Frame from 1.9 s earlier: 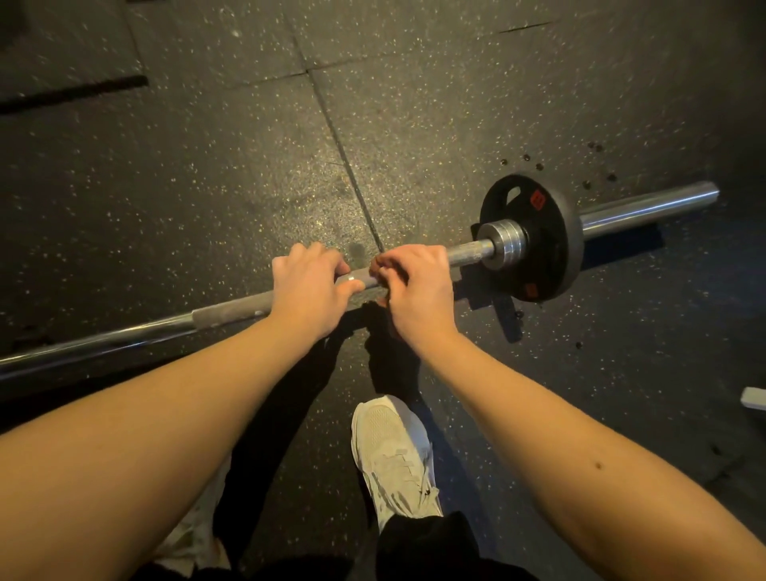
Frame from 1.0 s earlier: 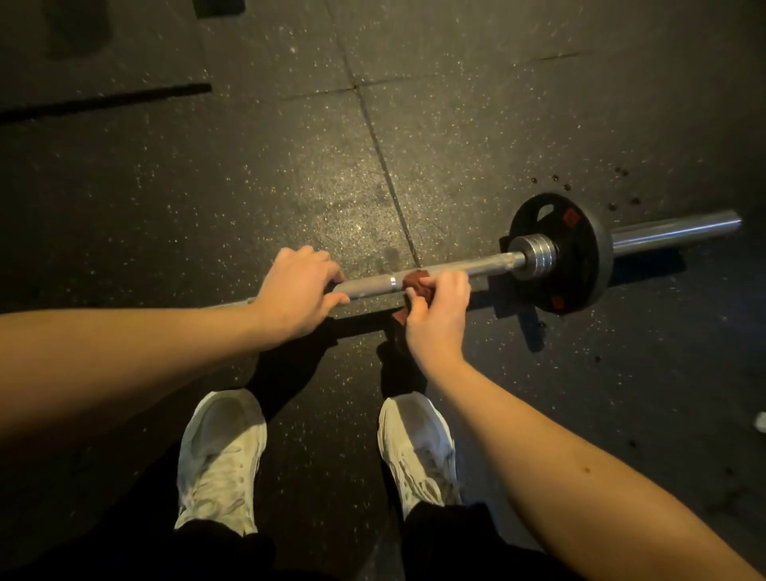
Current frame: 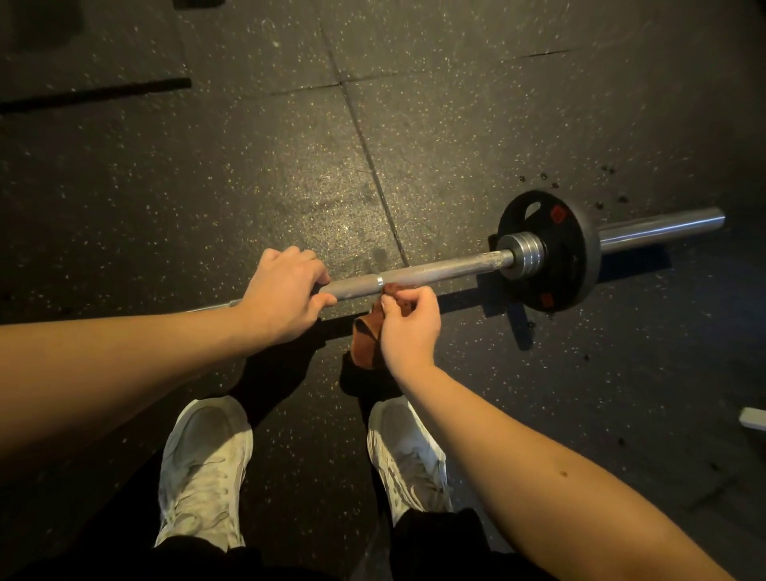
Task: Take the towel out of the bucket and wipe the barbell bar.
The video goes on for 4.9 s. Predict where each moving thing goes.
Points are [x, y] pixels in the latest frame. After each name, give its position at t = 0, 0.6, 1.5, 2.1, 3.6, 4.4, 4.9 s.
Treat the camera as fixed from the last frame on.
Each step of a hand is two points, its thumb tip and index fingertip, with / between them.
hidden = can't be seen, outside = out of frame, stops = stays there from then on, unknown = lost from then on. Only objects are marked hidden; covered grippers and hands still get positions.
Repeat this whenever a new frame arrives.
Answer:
small reddish-brown towel: [372, 329] [405, 324] [338, 338] [299, 368] [380, 286] [261, 313] [356, 294]
left hand: [339, 295]/[328, 285] [338, 295]/[326, 284] [335, 316]/[323, 325] [278, 344]/[269, 359] [261, 320]/[249, 294] [237, 322]/[230, 303] [254, 323]/[245, 300]
right hand: [391, 300]/[399, 302] [416, 290]/[423, 289] [353, 346]/[364, 305] [330, 372]/[324, 363] [374, 280]/[374, 267] [260, 302]/[258, 294] [357, 288]/[353, 273]

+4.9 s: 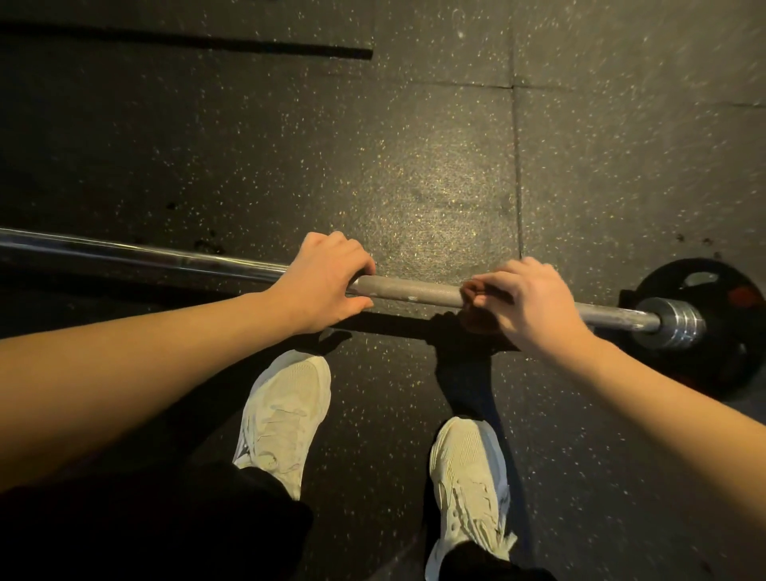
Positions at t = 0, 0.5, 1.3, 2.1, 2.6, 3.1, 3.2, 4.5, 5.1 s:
small reddish-brown towel: [478, 304] [479, 300] [497, 299] [377, 294] [402, 299] [367, 290] [371, 303] [395, 305] [380, 286]
left hand: [375, 300]/[374, 275] [368, 300]/[365, 278] [363, 299]/[365, 261] [355, 293]/[355, 277] [353, 293]/[352, 277] [345, 290]/[338, 274] stops
right hand: [482, 298]/[481, 282] [469, 316]/[484, 288] [480, 294]/[491, 265] [386, 297]/[373, 283] [404, 301]/[397, 287] [367, 291]/[368, 285] [371, 291]/[371, 286] [395, 289]/[400, 282] [378, 284]/[385, 281]

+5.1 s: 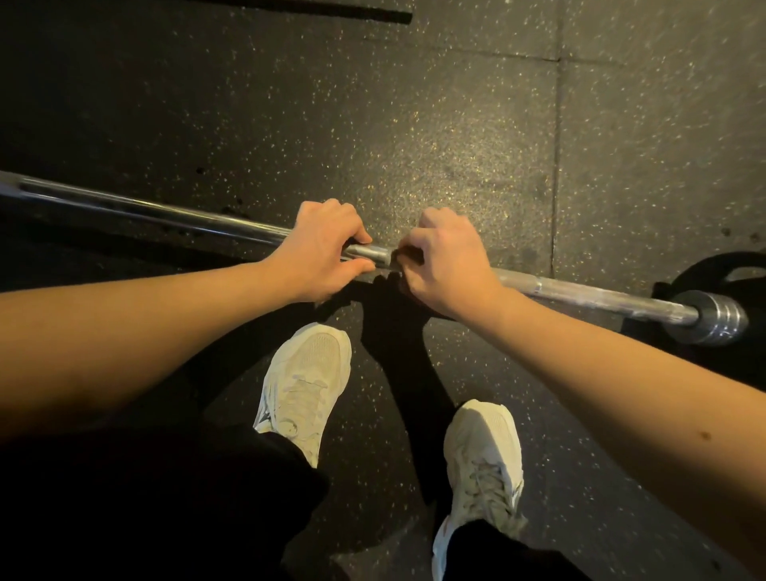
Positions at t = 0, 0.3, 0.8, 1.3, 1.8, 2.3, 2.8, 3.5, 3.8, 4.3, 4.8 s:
small reddish-brown towel: [407, 264] [398, 259] [427, 278] [474, 294] [460, 289] [434, 266] [439, 298] [427, 296] [429, 278] [415, 294] [468, 300]
left hand: [373, 265]/[366, 246] [373, 266]/[367, 248] [372, 267]/[366, 249] [373, 266]/[367, 248] [412, 274]/[411, 252] stops
right hand: [406, 260]/[412, 258] [400, 264]/[407, 259] [422, 284]/[426, 279] [462, 288]/[466, 280] [455, 281]/[456, 271] [433, 265]/[434, 261] [444, 283]/[450, 277] [439, 287]/[442, 282] [433, 286]/[435, 282] [423, 280]/[430, 281] [469, 288]/[478, 286]

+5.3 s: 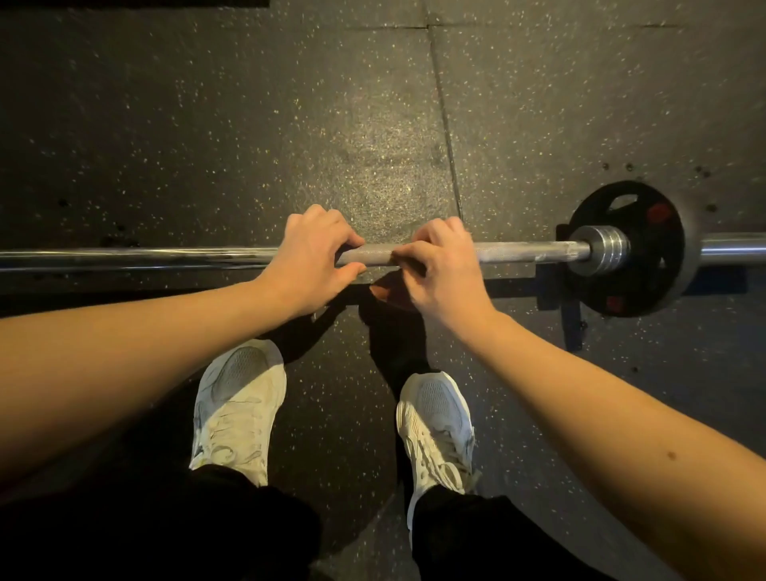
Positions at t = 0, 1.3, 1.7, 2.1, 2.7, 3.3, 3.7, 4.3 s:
small reddish-brown towel: [399, 283] [409, 280] [406, 280] [410, 286] [422, 277] [409, 281] [428, 279] [485, 270]
right hand: [408, 263]/[406, 255] [413, 268]/[416, 264] [411, 263]/[415, 258] [424, 280]/[428, 276] [417, 274]/[424, 269] [414, 279]/[421, 269] [436, 260]/[434, 254] [483, 262]/[483, 253]

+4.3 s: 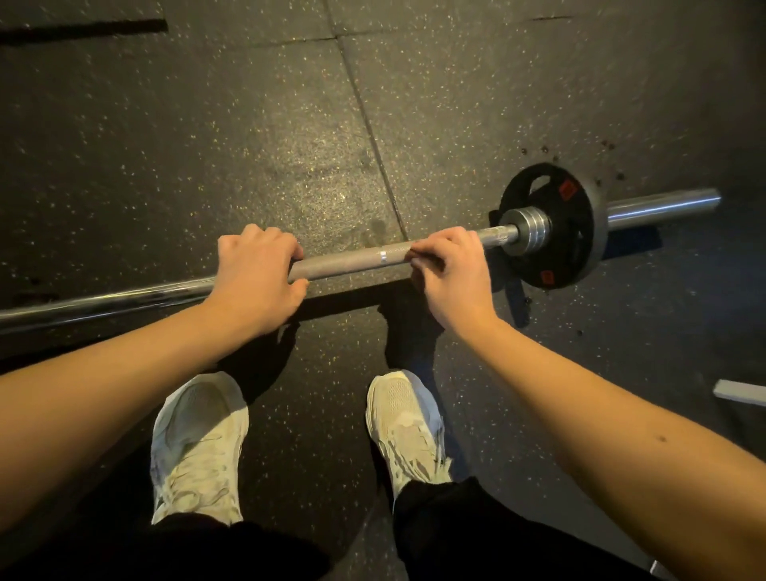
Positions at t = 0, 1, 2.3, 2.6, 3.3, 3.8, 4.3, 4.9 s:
small reddish-brown towel: [423, 266] [446, 300] [439, 263] [426, 265] [416, 273] [408, 287] [439, 262] [411, 271]
left hand: [308, 274]/[303, 252] [378, 262]/[367, 252] [382, 262]/[367, 253] [387, 264]/[367, 253] [390, 261]/[367, 248] stops
right hand: [419, 258]/[417, 250] [461, 273]/[478, 261] [445, 250]/[450, 235] [426, 258]/[428, 239] [424, 258]/[423, 249] [423, 263]/[421, 256] [447, 245]/[447, 237] [420, 255]/[419, 248]

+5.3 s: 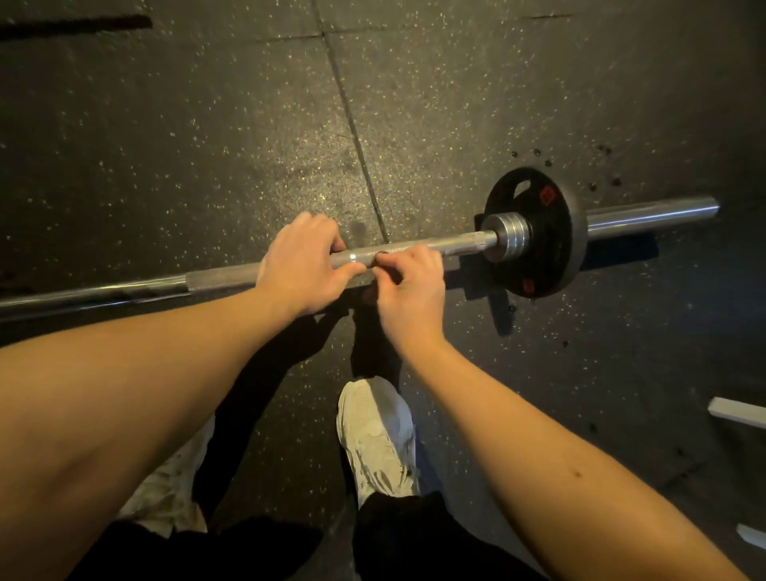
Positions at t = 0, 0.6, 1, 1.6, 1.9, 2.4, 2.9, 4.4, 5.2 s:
small reddish-brown towel: [378, 280] [385, 281] [385, 276] [378, 278] [387, 268] [421, 262] [433, 263] [436, 266] [425, 268]
left hand: [365, 268]/[337, 256] [363, 269]/[336, 257] [364, 268]/[337, 255] [363, 270]/[335, 255] [365, 268]/[339, 253] [386, 266]/[369, 243] [396, 259]/[384, 245] stops
right hand: [382, 271]/[381, 265] [402, 259]/[406, 252] [398, 259]/[400, 253] [391, 253]/[390, 250] [400, 252]/[398, 249] [428, 241]/[434, 238] [459, 236]/[462, 233] [473, 243]/[476, 244] [451, 251]/[452, 249]

